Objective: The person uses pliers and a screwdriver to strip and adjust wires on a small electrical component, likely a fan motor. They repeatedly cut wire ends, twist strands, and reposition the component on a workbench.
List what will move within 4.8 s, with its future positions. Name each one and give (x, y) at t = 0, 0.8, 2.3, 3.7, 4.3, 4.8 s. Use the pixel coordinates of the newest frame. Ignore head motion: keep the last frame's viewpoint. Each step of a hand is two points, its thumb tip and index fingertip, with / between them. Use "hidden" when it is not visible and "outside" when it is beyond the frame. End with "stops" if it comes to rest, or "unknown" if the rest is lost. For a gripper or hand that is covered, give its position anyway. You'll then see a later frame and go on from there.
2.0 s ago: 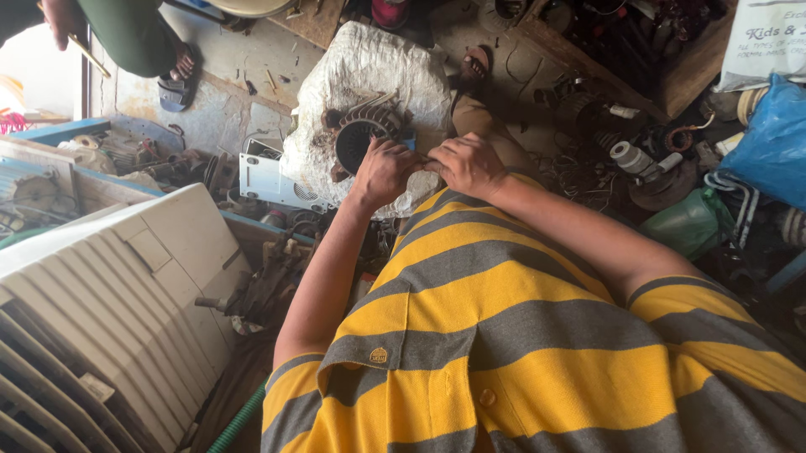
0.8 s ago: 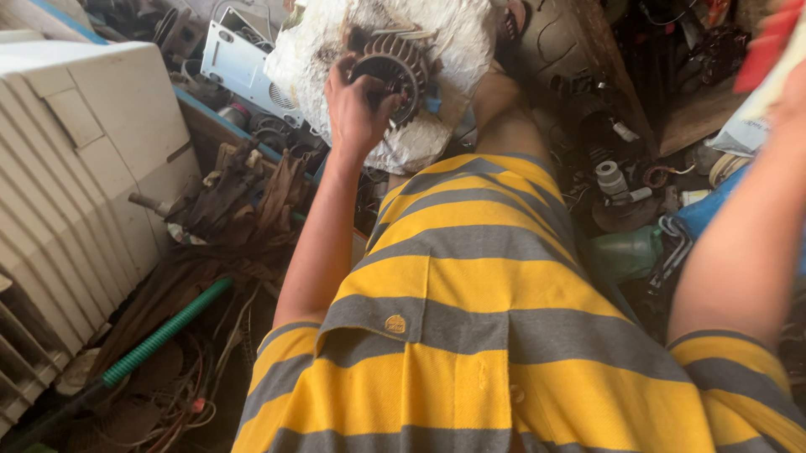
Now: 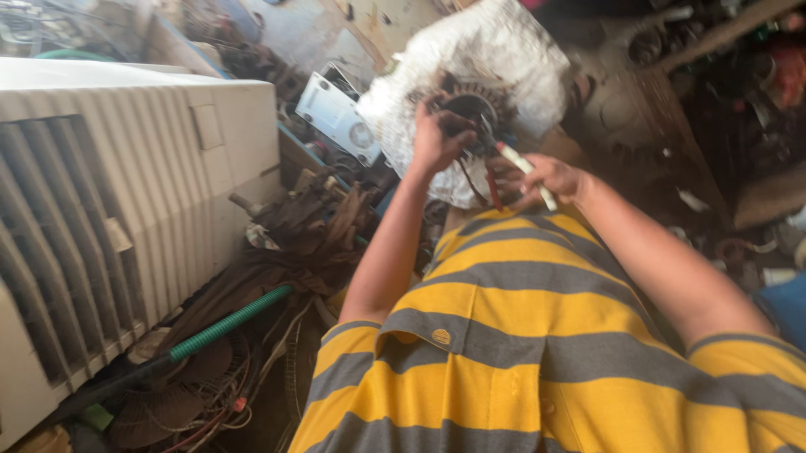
pliers with cream and red handles: (510, 161) (503, 145) (498, 163) (513, 145) (509, 130) outside
long bundle of reddish copper wire: hidden hidden hidden hidden (420, 93) (456, 109)
left hand: (473, 137)/(467, 125) (463, 63)/(436, 55) (444, 72)/(432, 63) (478, 111)/(476, 124) (429, 121)/(427, 124) (456, 185)/(458, 164)
right hand: (525, 188)/(491, 165) (509, 171)/(511, 169) (490, 171)/(501, 147) (510, 165)/(513, 146) (513, 163)/(517, 141) outside

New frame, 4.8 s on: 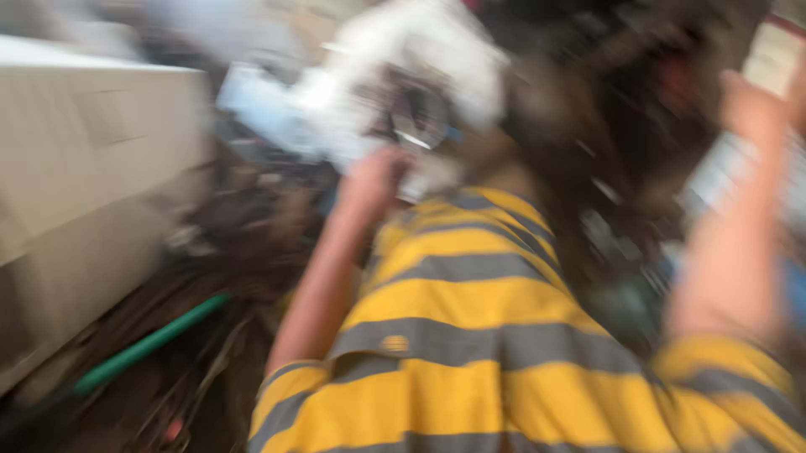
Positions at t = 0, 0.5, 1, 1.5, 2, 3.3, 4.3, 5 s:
long bundle of reddish copper wire: (406, 106) (436, 121) (441, 148) (421, 136) (439, 124) (429, 131) (429, 108) (458, 105)
left hand: (408, 185)/(409, 164) (435, 156)/(429, 152) (427, 168)/(426, 155) (420, 154)/(407, 149) (429, 149)/(437, 132) (414, 163)/(425, 140) (418, 142)/(416, 142) (426, 133)/(427, 134)
right hand: (717, 90)/(759, 56) (607, 80)/(624, 31) (458, 141)/(455, 129) (430, 137)/(439, 135) (442, 123)/(448, 120) (455, 84)/(437, 110) (428, 114)/(431, 110) (463, 98)/(469, 97)

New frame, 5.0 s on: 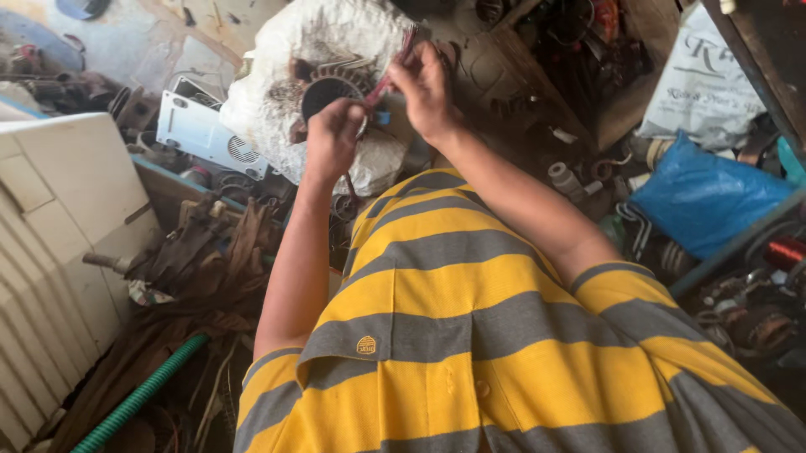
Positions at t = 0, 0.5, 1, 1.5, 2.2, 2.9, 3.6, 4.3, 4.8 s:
pliers with cream and red handles: hidden hidden hidden hidden (453, 80) (442, 86) (415, 70) (407, 102) (394, 114)
long bundle of reddish copper wire: (388, 73) (359, 74) (366, 57) (366, 57) (360, 79) (365, 62) (377, 55) (368, 62) (359, 54)
left hand: (363, 110)/(365, 112) (330, 98)/(340, 113) (344, 76)/(356, 88) (342, 73)/(354, 78) (336, 102)/(346, 110) (343, 79)/(357, 82) (355, 79)/(366, 85) (353, 89)/(352, 90) (345, 79)/(344, 78)

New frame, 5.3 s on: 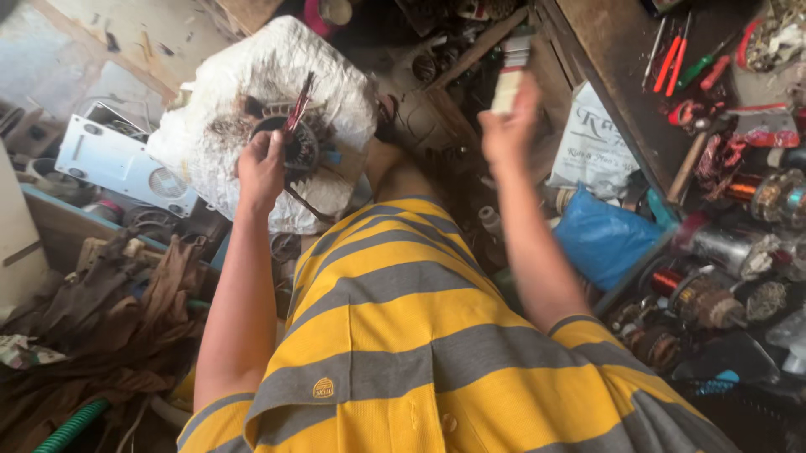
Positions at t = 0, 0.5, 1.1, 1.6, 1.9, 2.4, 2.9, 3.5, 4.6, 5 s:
pliers with cream and red handles: (511, 78) (628, 64) stops
long bundle of reddish copper wire: (298, 106) (271, 97) (241, 111) (275, 128) (220, 120) (253, 168) (253, 181) hidden (315, 162) (345, 166)
left hand: (280, 130)/(289, 138) (258, 129)/(260, 127) (235, 156)/(226, 158) (255, 168)/(242, 166) (212, 147)/(217, 146) (250, 165)/(246, 155) (263, 182)/(255, 179) (263, 175)/(264, 174) (324, 175)/(287, 126) (354, 185)/(348, 160)
right hand: (483, 112)/(524, 66) (530, 54)/(540, 28) (284, 165)/(291, 171) (283, 142)/(292, 156) (317, 191)/(340, 189) (271, 173)/(259, 163) (259, 191)/(253, 172) (278, 204)/(237, 147) (303, 130)/(295, 117) (374, 102)/(351, 128)

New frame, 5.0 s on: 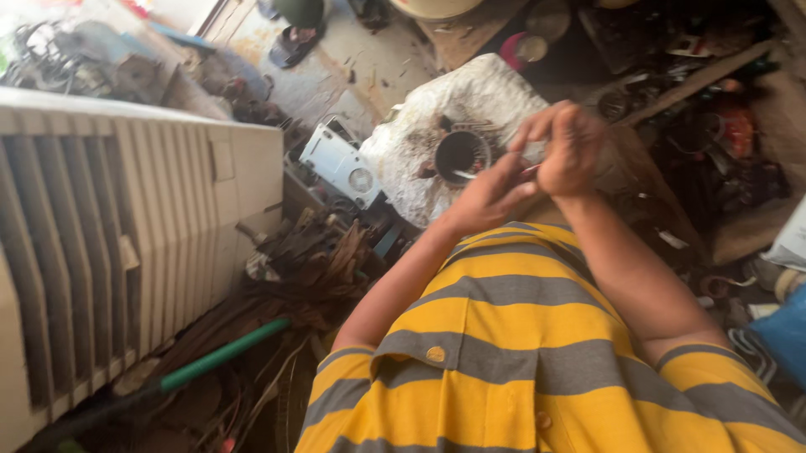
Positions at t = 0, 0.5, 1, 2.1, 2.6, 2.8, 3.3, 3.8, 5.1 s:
round finned metal motor stator: (462, 156) (462, 156) (462, 156) (464, 163) (446, 161) (448, 162) (447, 168) (450, 173) (435, 182)
left hand: (533, 190)/(532, 169) (531, 179)/(546, 187) (510, 169)/(513, 157) (467, 159)/(453, 138) (453, 189)/(439, 173) (453, 192)/(453, 173) (440, 184)/(445, 180) (449, 171)/(431, 161) (468, 211)/(439, 198)
right hand: (578, 112)/(547, 136) (627, 99)/(593, 140) (519, 183)/(539, 188) (753, 138)/(701, 165) outside outside (714, 151)/(718, 152) (752, 170)/(761, 173) outside

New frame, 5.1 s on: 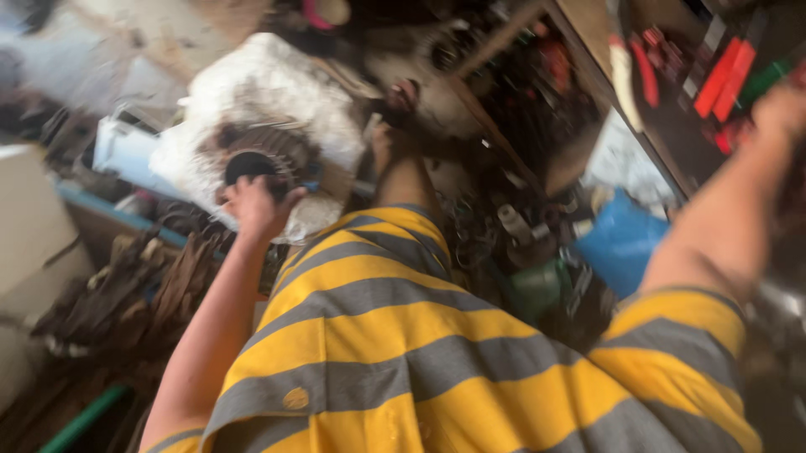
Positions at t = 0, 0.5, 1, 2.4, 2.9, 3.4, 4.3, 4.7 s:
round finned metal motor stator: (262, 169) (276, 152) (277, 149) hidden (282, 155) (267, 166) stops
red-handled screwdriver: (738, 70) (687, 99) (609, 143) (336, 162) (345, 176) (424, 174) (318, 148) (316, 153)
short copper wire loop with pale insulation: hidden hidden hidden hidden hidden hidden (258, 164) (280, 176)
left hand: (305, 195)/(274, 184) (323, 175)/(295, 166) (326, 169)/(298, 161) unknown

